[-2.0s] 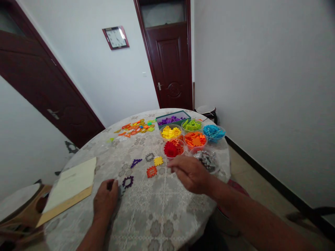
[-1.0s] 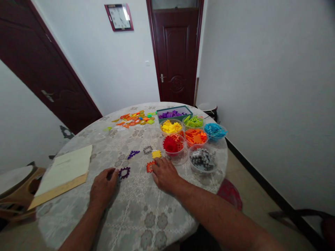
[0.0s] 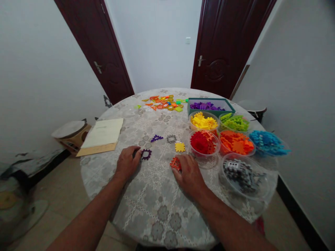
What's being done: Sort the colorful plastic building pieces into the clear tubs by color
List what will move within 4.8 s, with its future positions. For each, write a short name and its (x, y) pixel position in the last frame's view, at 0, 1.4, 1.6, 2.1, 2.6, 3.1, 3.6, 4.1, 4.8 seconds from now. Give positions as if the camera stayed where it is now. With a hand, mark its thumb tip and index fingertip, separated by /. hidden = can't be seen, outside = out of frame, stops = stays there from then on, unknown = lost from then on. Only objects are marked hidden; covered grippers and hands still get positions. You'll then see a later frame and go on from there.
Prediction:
orange square building piece: (175, 164) (177, 160) (178, 156) (243, 133) hidden hidden hidden hidden hidden
yellow square building piece: (180, 147) (180, 147) (180, 147) (180, 147) (180, 147) (176, 147) (191, 120) hidden hidden
purple square frame piece: (146, 154) (166, 154) (167, 154) (165, 151) (165, 150) (164, 148) (164, 147) (165, 147) (181, 119)
left hand: (140, 151)/(141, 149) (166, 156)/(170, 153) (167, 151)/(169, 148) (161, 145)/(165, 144) (160, 147)/(165, 145) (158, 145)/(163, 143) (159, 145)/(163, 142) (158, 145)/(162, 142) (160, 146)/(163, 148)
right hand: (175, 168)/(175, 158) (175, 165)/(175, 154) (178, 164)/(178, 153) (237, 135)/(241, 133) (212, 141)/(210, 136) (176, 152)/(177, 145) (190, 127)/(194, 120) (168, 139)/(168, 137) (184, 118)/(182, 118)

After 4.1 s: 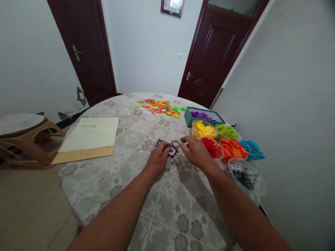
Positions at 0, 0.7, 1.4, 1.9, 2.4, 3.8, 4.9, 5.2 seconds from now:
purple square frame piece: (173, 151) (191, 125) hidden hidden hidden hidden hidden hidden
purple triangle piece: (159, 142) (159, 142) (158, 143) (165, 135) (193, 112) hidden hidden hidden
gray square frame piece: (175, 144) (175, 144) (175, 144) (175, 144) (175, 144) (161, 153) (156, 158) (155, 161)
left hand: (169, 149)/(171, 146) (172, 150)/(173, 153) (177, 159)/(176, 161) (175, 153)/(174, 157) (164, 145)/(165, 145) (162, 144)/(153, 135) (157, 150)/(155, 140) (155, 150)/(158, 142)
right hand: (181, 143)/(179, 141) (197, 124)/(194, 124) (161, 143)/(155, 137) (168, 138)/(167, 136) (195, 113)/(193, 111) (164, 151)/(163, 158) (255, 194)/(247, 201) (256, 190)/(254, 194)

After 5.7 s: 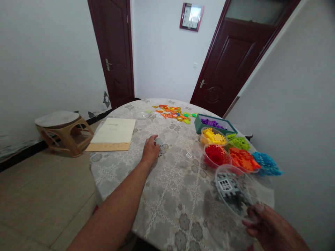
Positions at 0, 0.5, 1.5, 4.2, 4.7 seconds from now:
clear tub for gray pieces: (235, 192) (184, 141) (189, 133) (257, 190) (257, 190)
bunch of gray building pieces: (233, 192) (183, 139) (171, 150) stops
left hand: (157, 145)/(158, 136) (156, 147)/(160, 138) (167, 147)/(165, 139) unknown
right hand: (253, 204)/(254, 214) (187, 143)/(189, 149) (187, 144)/(188, 149) unknown

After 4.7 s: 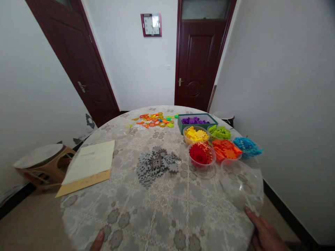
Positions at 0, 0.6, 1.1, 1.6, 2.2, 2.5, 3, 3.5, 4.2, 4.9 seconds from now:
clear tub for red pieces: (202, 155) (202, 155) (200, 154) (193, 157) (192, 156) (192, 155) (193, 155) (192, 156) (189, 159) (188, 158)
bunch of gray building pieces: (158, 165) (158, 165) (163, 159) (162, 160) (161, 162) (162, 160) (163, 159) (163, 162) (162, 160) (155, 155)
bunch of red building pieces: (201, 153) (201, 153) (200, 153) (192, 156) (192, 154) (192, 154) (192, 154) (192, 155) (189, 158) (187, 158)
right hand: (245, 206)/(241, 203) (208, 182)/(205, 171) (199, 169)/(200, 164) (197, 170)/(197, 168) (196, 168)/(196, 167) (196, 168)/(196, 167) (196, 168)/(196, 167) (197, 169)/(197, 168) (194, 172)/(194, 172) (194, 173)/(193, 173)

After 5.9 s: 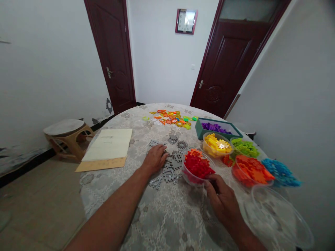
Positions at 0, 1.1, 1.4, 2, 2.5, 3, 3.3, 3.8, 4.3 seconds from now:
clear tub for red pieces: (198, 167) (212, 144) (220, 168) (222, 170) stops
bunch of gray building pieces: (169, 161) (183, 157) stops
bunch of red building pieces: (198, 165) (179, 152) (174, 154) (171, 156) (166, 152) (161, 149) (161, 148) (158, 148) (160, 151)
left hand: (167, 154)/(167, 149) (174, 159)/(177, 151) (168, 165)/(170, 159) (176, 163)/(179, 158) (170, 146)/(168, 142) (181, 150)/(180, 142) (186, 147)/(183, 139) (179, 159)/(178, 150) (187, 177)/(189, 167)
right hand: (205, 182)/(205, 182) (221, 155)/(217, 159) (219, 179)/(218, 178) (222, 182)/(220, 176) (208, 195)/(199, 185) (203, 198)/(194, 190) (201, 197)/(193, 190) (202, 193)/(195, 185) (236, 177)/(230, 171)

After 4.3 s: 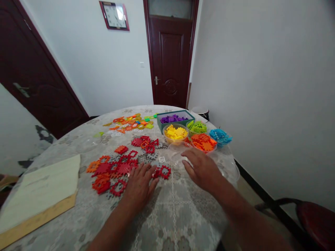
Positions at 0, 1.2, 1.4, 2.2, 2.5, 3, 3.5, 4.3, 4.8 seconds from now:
clear tub for orange pieces: (203, 144) (203, 144) (203, 144) (203, 144) (204, 143) (188, 135) (122, 171) (173, 127) (212, 138)
bunch of orange building pieces: (203, 142) (203, 142) (203, 142) (203, 143) (204, 142) (188, 134) (121, 172) (132, 159) (132, 156)
left hand: (155, 179)/(156, 168) (153, 182)/(157, 174) (153, 182)/(156, 174) (152, 181)/(155, 174) (152, 181)/(155, 173) (142, 172)/(141, 160) unknown
right hand: (186, 160)/(182, 156) (222, 157)/(221, 159) (219, 157)/(219, 162) (212, 151)/(214, 154) (214, 150)/(216, 153) (202, 147)/(201, 146) (139, 167)/(137, 173) (186, 140)/(181, 143) (219, 150)/(217, 149)

